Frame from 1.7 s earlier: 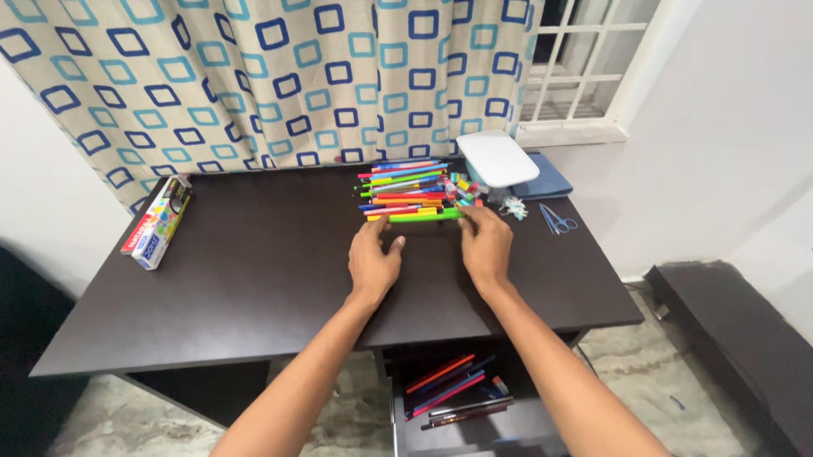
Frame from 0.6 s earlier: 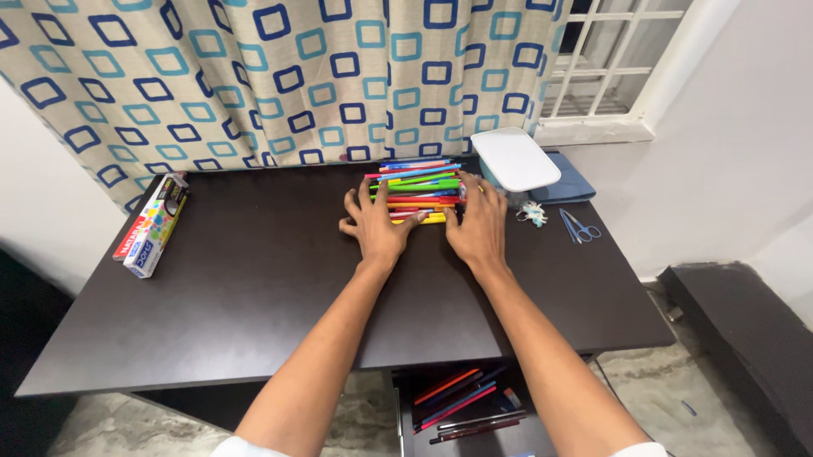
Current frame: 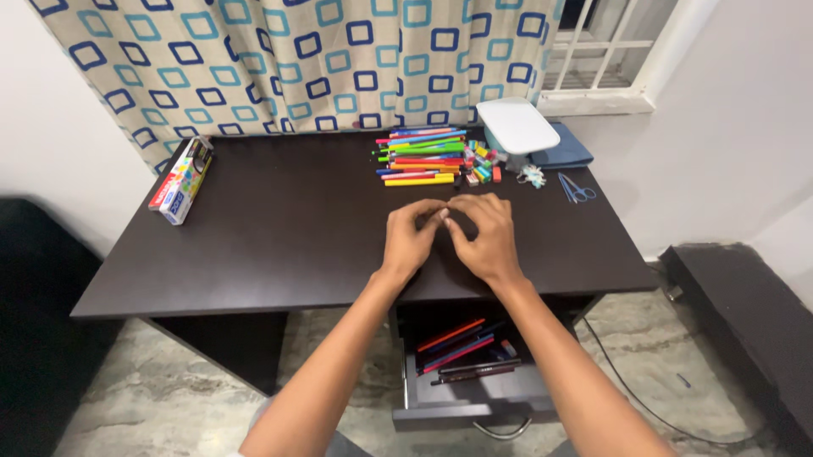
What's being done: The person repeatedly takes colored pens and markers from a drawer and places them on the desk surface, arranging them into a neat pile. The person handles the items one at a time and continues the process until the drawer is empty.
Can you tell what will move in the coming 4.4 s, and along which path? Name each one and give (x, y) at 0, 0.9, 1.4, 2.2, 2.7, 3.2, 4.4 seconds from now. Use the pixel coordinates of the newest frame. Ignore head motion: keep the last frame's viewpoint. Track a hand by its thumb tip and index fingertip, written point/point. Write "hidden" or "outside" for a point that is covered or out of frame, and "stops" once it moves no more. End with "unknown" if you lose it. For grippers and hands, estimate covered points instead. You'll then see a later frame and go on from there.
pink pencil: (459, 354) (459, 354) (459, 354) (484, 358) (500, 344) (492, 246) (426, 137)
left hand: (445, 213)/(444, 204) (466, 355)/(466, 345) (451, 360)/(451, 355) (453, 361)/(448, 358) (452, 347)/(446, 339) (428, 253)/(424, 249) (423, 164)/(371, 121)
right hand: (448, 220)/(450, 206) (531, 351)/(524, 340) (499, 344)/(492, 340) (517, 354)/(515, 352) (551, 342)/(550, 331) (558, 243)/(557, 236) (445, 167)/(484, 125)

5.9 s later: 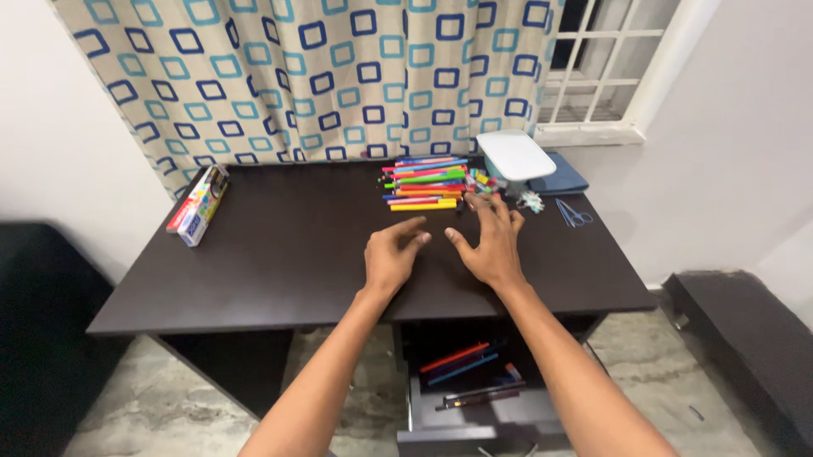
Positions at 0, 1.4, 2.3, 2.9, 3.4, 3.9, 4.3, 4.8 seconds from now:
red pencil: (457, 361) (457, 361) (477, 381) (489, 370) (474, 324) (450, 242) (435, 196) (431, 189)
left hand: (428, 236)/(421, 218) (443, 371)/(448, 363) (445, 380)/(449, 378) (459, 372)/(458, 369) (436, 329)/(428, 317) (404, 244)/(397, 239) (410, 214)/(386, 190) (435, 189)/(386, 154)
right hand: (449, 234)/(468, 195) (508, 366)/(490, 344) (506, 378)/(504, 373) (529, 372)/(526, 368) (536, 333)/(531, 325) (501, 240)/(503, 236) (480, 204)/(493, 186) (452, 190)/(483, 160)

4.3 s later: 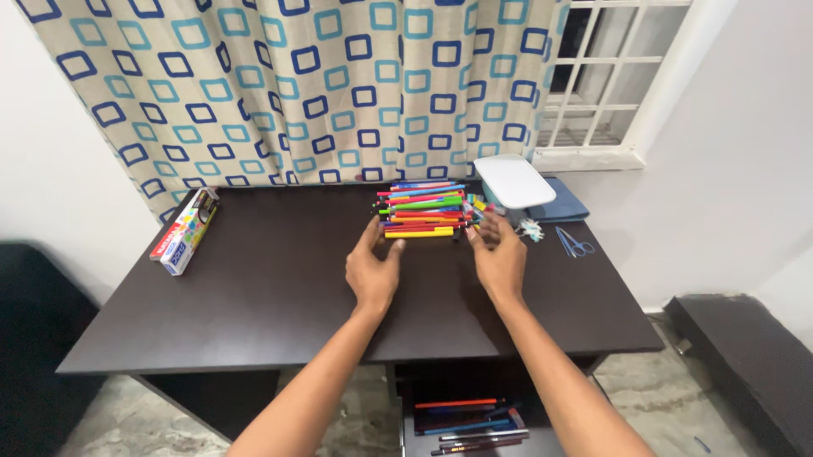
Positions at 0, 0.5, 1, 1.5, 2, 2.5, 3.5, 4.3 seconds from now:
orange pencil: (455, 404) (455, 404) (455, 404) (455, 404) (455, 404) (455, 404) (474, 402) (479, 404)
left hand: (400, 243)/(374, 219) (425, 216)/(375, 181) (421, 210)/(375, 183) (419, 217)/(396, 188) (454, 299)/(459, 288) (497, 403)/(499, 393) (437, 405)/(440, 402) (436, 408)/(442, 406)
right hand: (471, 233)/(485, 214) (443, 217)/(474, 186) (438, 215)/(470, 181) (439, 224)/(462, 190) (451, 301)/(457, 285) (507, 402)/(517, 397) (509, 400)/(501, 396) (519, 408)/(513, 400)

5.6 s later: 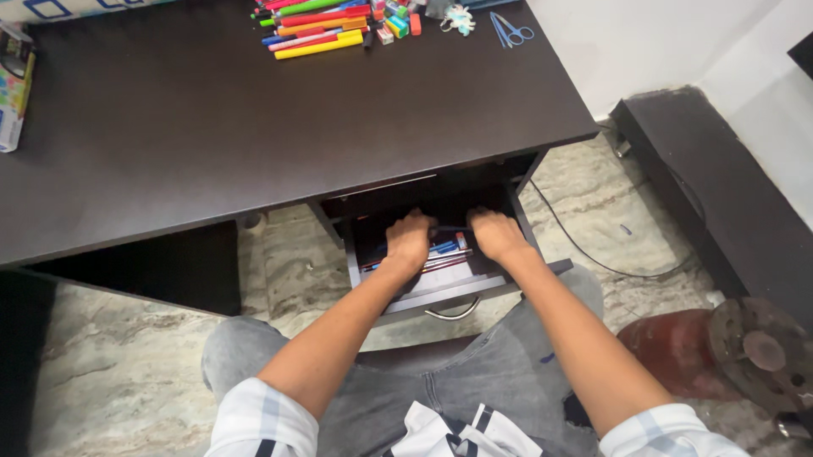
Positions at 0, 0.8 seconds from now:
blue pen: (450, 228) (505, 150)
left hand: (431, 232)/(435, 228) (485, 176)/(478, 170)
right hand: (480, 224)/(474, 220) (533, 134)/(528, 133)

